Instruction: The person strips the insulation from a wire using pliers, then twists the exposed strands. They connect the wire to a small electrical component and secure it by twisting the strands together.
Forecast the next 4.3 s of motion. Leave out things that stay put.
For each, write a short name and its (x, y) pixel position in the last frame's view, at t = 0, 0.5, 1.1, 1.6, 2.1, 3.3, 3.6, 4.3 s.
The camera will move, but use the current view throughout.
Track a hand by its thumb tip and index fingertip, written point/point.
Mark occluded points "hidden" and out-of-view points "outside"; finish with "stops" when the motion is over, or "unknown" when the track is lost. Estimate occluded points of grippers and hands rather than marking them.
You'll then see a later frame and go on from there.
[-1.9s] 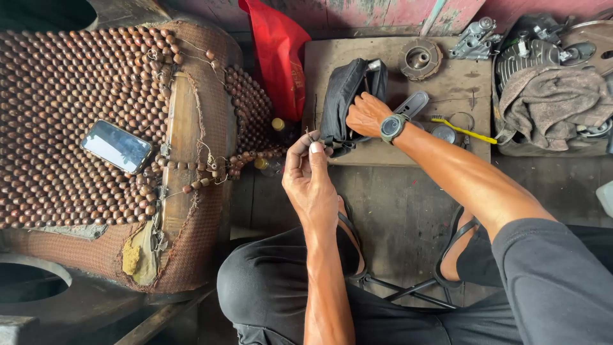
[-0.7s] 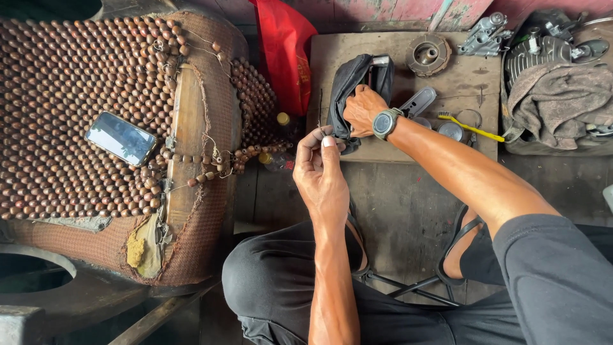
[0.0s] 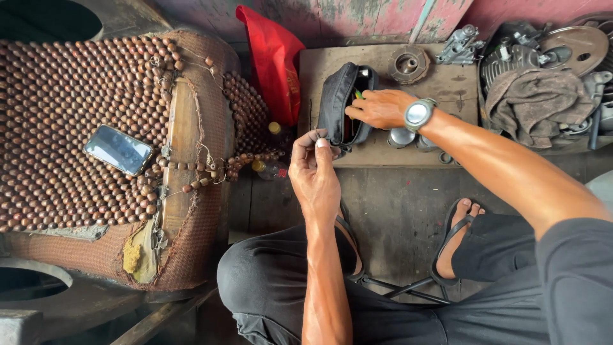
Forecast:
green and yellow pliers: (358, 96) (478, 165) (500, 189) (481, 209) (484, 212) (518, 184) (500, 208) (491, 211)
short grey wire with connector: (318, 135) (390, 156) (435, 177) (432, 183) (435, 188) (428, 185) (431, 188) (444, 193)
left hand: (320, 142)/(326, 135) (393, 161)/(396, 153) (438, 181)/(434, 178) (437, 184)/(438, 181) (439, 189)/(442, 183) (431, 187)/(427, 187) (432, 188)/(432, 187) (445, 192)/(446, 189)
right hand: (363, 116)/(354, 111) (471, 166)/(460, 168) (487, 205)/(477, 184) (488, 232)/(457, 182) (490, 231)/(454, 186) (542, 184)/(512, 154) (516, 228)/(469, 179) (513, 230)/(464, 183)

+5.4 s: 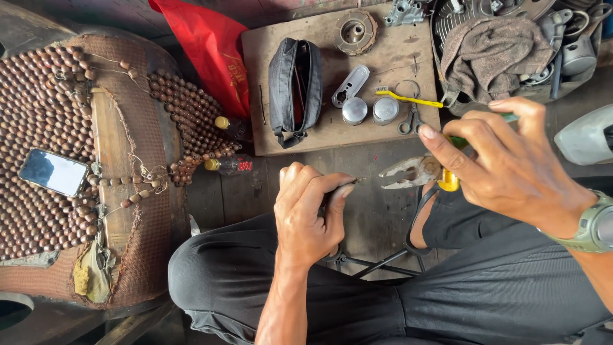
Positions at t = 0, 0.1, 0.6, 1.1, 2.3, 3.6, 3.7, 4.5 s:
green and yellow pliers: (443, 164) (440, 162) (432, 175) (431, 171) (438, 164) (444, 171) (443, 168) (440, 164)
short grey wire with connector: (347, 183) (347, 185) (355, 183) (353, 182) (352, 184) (361, 189) (360, 187) (353, 183)
left hand: (348, 186)/(349, 181) (347, 189)/(350, 182) (357, 180)/(358, 178) (357, 180)/(358, 178) (355, 183)/(356, 179) (364, 191)/(364, 188) (363, 189)/(363, 188) (356, 186)/(356, 186)
right hand: (452, 140)/(422, 127) (456, 138)/(422, 127) (452, 175)/(411, 139) (457, 147)/(411, 140) (459, 137)/(423, 125) (461, 139)/(417, 145) (462, 135)/(414, 141) (460, 133)/(416, 132)

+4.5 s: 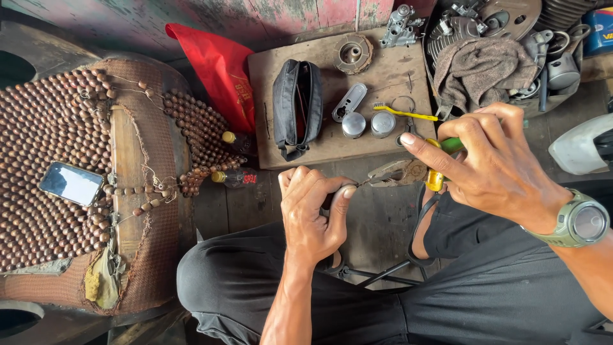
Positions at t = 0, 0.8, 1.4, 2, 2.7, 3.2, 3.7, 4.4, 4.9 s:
green and yellow pliers: (429, 168) (432, 171) (438, 160) (427, 167) (426, 167) (427, 167) (435, 160) (413, 179) (412, 183)
left hand: (350, 187)/(352, 188) (350, 186)/(355, 189) (342, 186)/(344, 189) (355, 188)/(358, 187) (356, 188)/(362, 184) (357, 186)/(363, 182) (354, 189)/(357, 195) (348, 188)/(347, 183) (353, 191)/(356, 191)
right hand: (447, 140)/(405, 139) (448, 146)/(407, 143) (476, 139)/(418, 128) (430, 143)/(408, 128) (450, 142)/(402, 138) (444, 139)/(399, 136) (448, 129)/(419, 130) (422, 193)/(384, 150) (425, 182)/(384, 152)

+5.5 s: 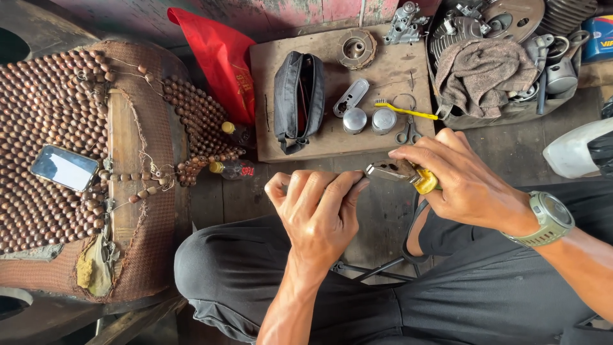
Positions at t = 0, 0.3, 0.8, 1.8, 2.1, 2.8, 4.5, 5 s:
green and yellow pliers: (418, 176) (425, 173) (440, 155) (451, 161) (456, 155) (345, 157) (339, 141) (339, 141)
short grey wire with connector: (360, 178) (361, 181) (355, 180) (365, 189) (371, 180) (269, 134) (247, 124) (288, 115)
left hand: (365, 178)/(359, 176) (362, 183)/(360, 185) (351, 179)/(357, 184) (375, 198)/(358, 170) (373, 199)/(359, 182) (259, 152)/(264, 144) (261, 142)/(263, 144) (293, 136)/(293, 126)
right hand: (430, 172)/(396, 157) (438, 166)/(402, 153) (447, 124)/(421, 120) (459, 141)/(431, 126) (476, 136)/(440, 122) (359, 162)/(349, 143) (328, 163)/(328, 154) unknown

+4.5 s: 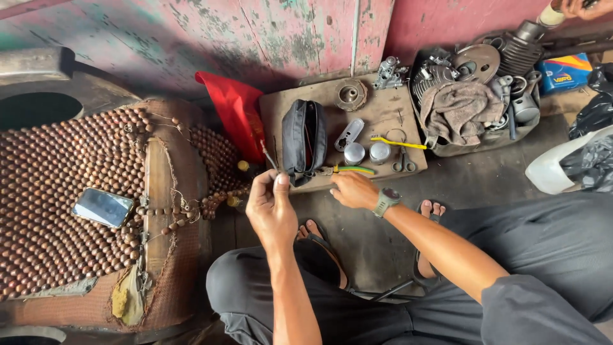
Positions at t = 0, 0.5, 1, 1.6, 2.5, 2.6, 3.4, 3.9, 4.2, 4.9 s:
short grey wire with connector: (270, 160) (303, 151) (325, 164) (340, 176) (331, 176) (330, 177) (332, 181) (332, 180) (331, 181) (324, 187)
finned metal regulator with coloured wires: hidden hidden hidden (381, 172) (359, 173) (358, 173) (364, 176) (364, 177) (364, 177) (354, 175)
left hand: (282, 173)/(283, 176) (308, 167)/(307, 159) (329, 183)/(331, 173) (359, 177)/(354, 189) (345, 171)/(357, 170) (345, 171)/(356, 170) (353, 176)/(355, 185) (354, 177)/(353, 188) (353, 178)/(352, 190) (341, 178)/(345, 187)

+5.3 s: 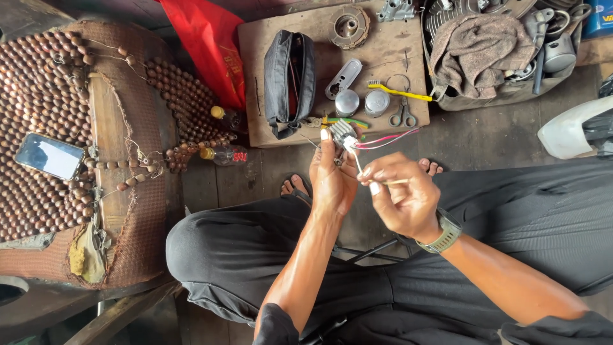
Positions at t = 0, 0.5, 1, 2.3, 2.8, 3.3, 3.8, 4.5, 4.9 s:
short grey wire with connector: (309, 141) (314, 140) (312, 138) (290, 139) (310, 136) (341, 145) (351, 144) (364, 133) (363, 131)
finned metal regulator with coloured wires: (343, 133) (345, 134) (344, 133) (335, 137) (353, 148) (373, 159) (379, 158) (378, 169) (381, 162)
left hand: (324, 128)/(336, 136) (326, 130)/(342, 133) (327, 129)/(345, 129) (327, 141)/(315, 149) (345, 151)/(327, 156) (365, 162)/(350, 166) (366, 154)/(357, 162) (358, 141)/(371, 147) (362, 138)/(372, 140)
right hand: (370, 181)/(374, 177) (355, 195)/(358, 190) (377, 223)/(347, 194) (409, 135)/(410, 129) (400, 142)/(402, 133) (402, 156)/(401, 140) (397, 150)/(396, 140) (406, 146)/(401, 137) (412, 148)/(407, 138)

